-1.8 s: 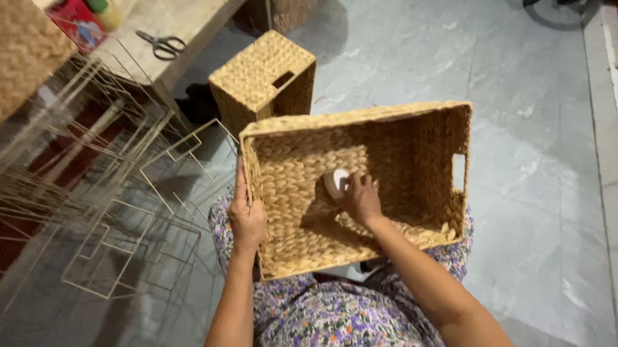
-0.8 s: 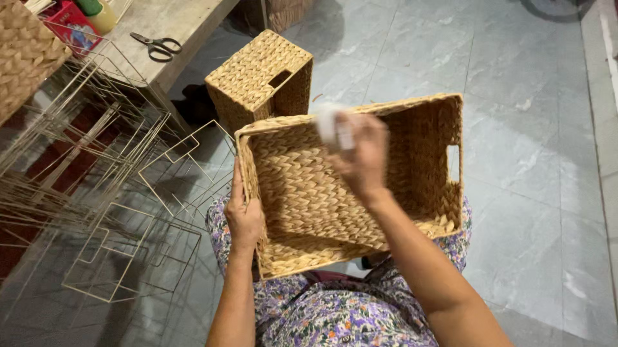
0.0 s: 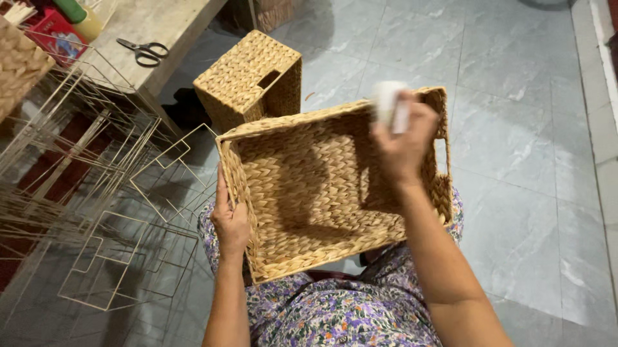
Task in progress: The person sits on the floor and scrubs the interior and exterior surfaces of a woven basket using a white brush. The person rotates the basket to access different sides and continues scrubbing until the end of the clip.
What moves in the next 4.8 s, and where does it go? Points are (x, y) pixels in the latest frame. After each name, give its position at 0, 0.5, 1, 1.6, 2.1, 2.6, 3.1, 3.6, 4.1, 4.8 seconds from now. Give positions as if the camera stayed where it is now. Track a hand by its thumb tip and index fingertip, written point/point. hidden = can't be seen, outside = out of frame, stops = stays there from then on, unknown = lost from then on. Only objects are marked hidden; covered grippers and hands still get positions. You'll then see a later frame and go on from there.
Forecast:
white scrub brush: (390, 106) (456, 157) (469, 174) (470, 171) (484, 159) (406, 163) (371, 163) (364, 163) (357, 165) (354, 168)
rectangular woven basket: (336, 183) (334, 187) (340, 183) (345, 172) (338, 130) (246, 43) (216, 52) (221, 32) stops
left hand: (238, 203)/(219, 164) (239, 200)/(219, 164) (242, 203)/(224, 174) (250, 191)/(234, 165) (237, 152)/(217, 109) (160, 52)/(121, 14) (149, 79)/(122, 70) (190, 58)/(156, 34) (88, 55)/(70, 46) (13, 71)/outside
right hand: (380, 123)/(403, 99) (444, 167)/(476, 144) (469, 177)/(491, 162) (470, 176)/(494, 162) (490, 165)/(508, 155) (408, 163)/(415, 153) (373, 158)/(377, 152) (364, 159)/(368, 152) (359, 160)/(362, 153) (354, 165)/(360, 157)

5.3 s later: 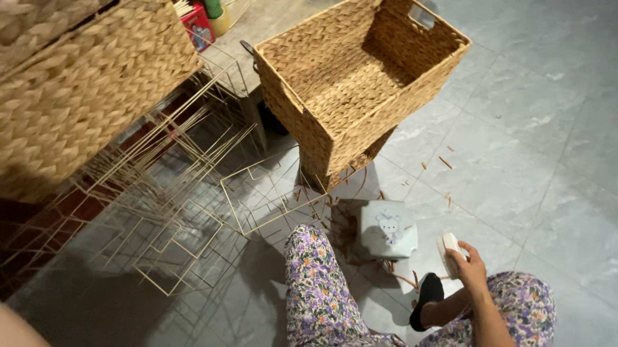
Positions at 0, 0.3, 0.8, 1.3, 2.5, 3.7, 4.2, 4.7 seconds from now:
white scrub brush: (450, 254) (452, 255) (453, 255) (412, 200) outside (380, 301) outside (513, 309)
rectangular woven basket: (39, 21) (47, 16) (43, 20) (139, 144) outside (480, 334) (462, 323) (469, 325)
left hand: (168, 90)/(158, 73) (171, 91)/(163, 73) (154, 91)/(147, 72) (86, 122)/(76, 99) (321, 281)/(329, 269) (359, 231)/(372, 234) (355, 233)/(364, 238) (351, 230)/(361, 233)
right hand: (448, 248)/(459, 238) (449, 250)/(462, 240) (455, 250)/(463, 239) (437, 209)/(406, 182) outside (367, 320)/(392, 296) outside (489, 319)/(536, 303)

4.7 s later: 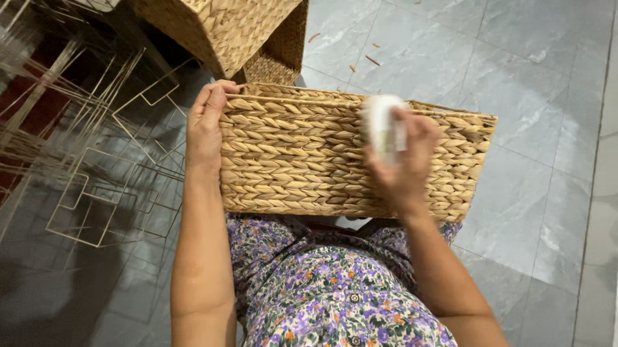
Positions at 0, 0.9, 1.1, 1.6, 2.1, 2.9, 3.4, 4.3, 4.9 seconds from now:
white scrub brush: (385, 128) (281, 134) (387, 143) (253, 141) (410, 150) (348, 149) (342, 134) (467, 137) (441, 136)
left hand: (217, 87)/(233, 92) (208, 94)/(226, 92) (206, 92)/(223, 91) (208, 92)/(224, 90) (212, 94)/(226, 90) stops
right hand: (371, 147)/(399, 113) (280, 160)/(286, 113) (373, 161)/(402, 125) (250, 165)/(260, 118) (397, 166)/(428, 133) (339, 168)/(359, 127) (327, 148)/(357, 108) (444, 144)/(496, 123) (423, 147)/(460, 121)

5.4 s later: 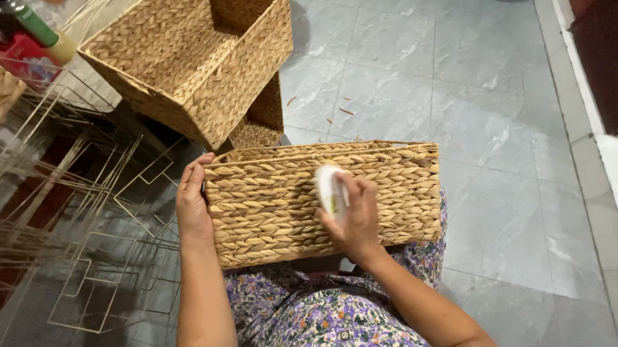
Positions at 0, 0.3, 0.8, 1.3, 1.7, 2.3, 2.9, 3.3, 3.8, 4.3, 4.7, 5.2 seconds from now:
white scrub brush: (332, 193) (422, 187) (336, 224) (390, 205) (396, 189) (369, 175) (321, 182) (215, 197) (311, 187) (245, 232) (288, 231) (289, 229)
right hand: (326, 205)/(347, 173) (408, 195)/(438, 173) (329, 244)/(344, 209) (378, 217)/(403, 190) (386, 202)/(409, 177) (357, 185)/(384, 159) (311, 196)/(328, 159) (214, 219)/(216, 174) (302, 206)/(315, 168) (251, 255)/(243, 212) (291, 250)/(290, 213) (295, 252)/(291, 211)

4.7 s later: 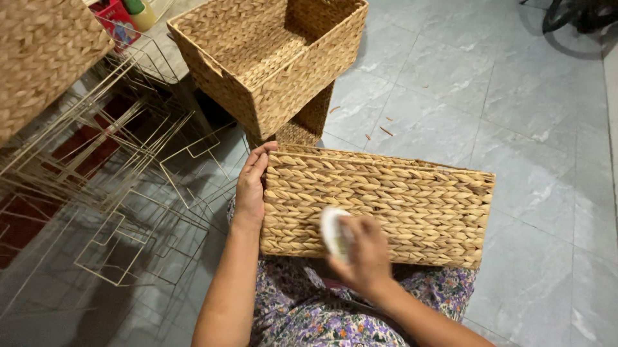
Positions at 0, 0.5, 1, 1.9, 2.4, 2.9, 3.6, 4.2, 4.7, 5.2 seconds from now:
white scrub brush: (338, 235) (339, 234) (281, 237) (288, 240) (352, 224) (371, 196) (409, 196) (380, 216) (500, 227) (413, 236)
left hand: (265, 155)/(274, 148) (264, 156)/(274, 150) (268, 155)/(276, 148) (266, 155)/(274, 148) (269, 154)/(278, 148) (266, 155)/(274, 148) (267, 155)/(276, 149) (268, 156)/(276, 149) (277, 148)/(285, 144) (297, 147)/(293, 150)
right hand: (335, 255)/(345, 218) (337, 257)/(346, 216) (281, 262)/(283, 220) (288, 264)/(286, 221) (343, 240)/(361, 205) (360, 210)/(380, 175) (397, 206)/(423, 178) (372, 231)/(398, 201) (488, 228)/(526, 216) (399, 244)/(429, 218)

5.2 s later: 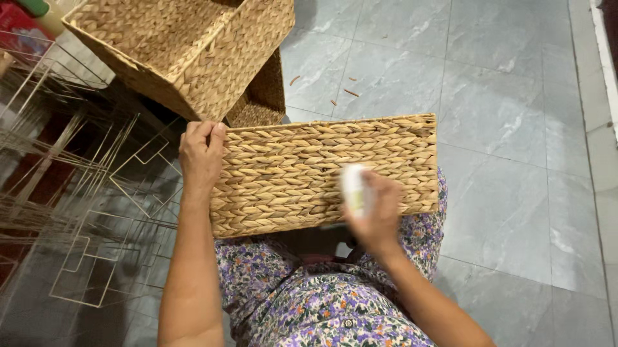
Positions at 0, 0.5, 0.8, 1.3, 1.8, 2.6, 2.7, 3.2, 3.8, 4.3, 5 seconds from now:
white scrub brush: (356, 191) (409, 165) (309, 158) (387, 137) (241, 171) (305, 201) (360, 182) (434, 169) (491, 160) (469, 178) (243, 182)
rectangular woven basket: (324, 174) (318, 176) (319, 176) (317, 176) (316, 175) (322, 177) (323, 176) (322, 174) (321, 162) (343, 159) (315, 175)
left hand: (221, 125)/(220, 129) (215, 129)/(216, 134) (210, 131)/(212, 136) (200, 129)/(217, 131) (190, 131)/(206, 131) (208, 127)/(215, 131) (211, 126)/(215, 131) (324, 121)/(319, 133) (409, 95)/(411, 103) (277, 86)/(280, 109) (220, 131)/(243, 152)
right hand: (345, 202)/(367, 170) (393, 173)/(426, 147) (301, 173)/(320, 137) (370, 148)/(403, 119) (247, 195)/(246, 152) (305, 222)/(307, 181) (351, 198)/(369, 163) (430, 174)/(456, 150) (503, 170)/(512, 144) (478, 189)/(492, 160) (242, 204)/(248, 161)

